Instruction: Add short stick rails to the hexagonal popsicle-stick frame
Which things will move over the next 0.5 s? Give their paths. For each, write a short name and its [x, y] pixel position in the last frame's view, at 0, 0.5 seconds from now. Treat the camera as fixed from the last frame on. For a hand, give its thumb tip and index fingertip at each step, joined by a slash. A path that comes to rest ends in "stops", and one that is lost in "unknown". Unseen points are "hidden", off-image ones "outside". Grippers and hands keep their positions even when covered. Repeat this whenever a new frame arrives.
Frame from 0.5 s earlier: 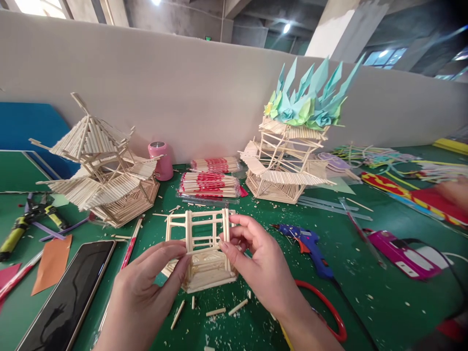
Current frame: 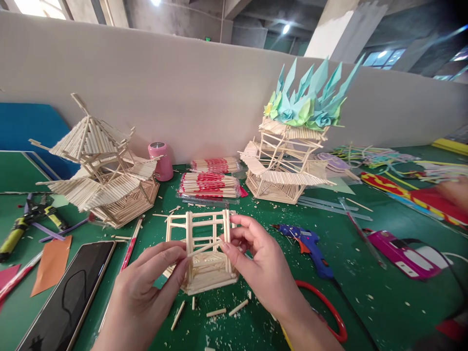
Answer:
hexagonal wooden stick frame: [201, 251] [191, 238]
short wooden stick: [203, 249] [196, 273]
left hand: [186, 262]/[188, 264] [186, 289]/[182, 297]
right hand: [225, 242]/[226, 222] [218, 252]/[221, 232]

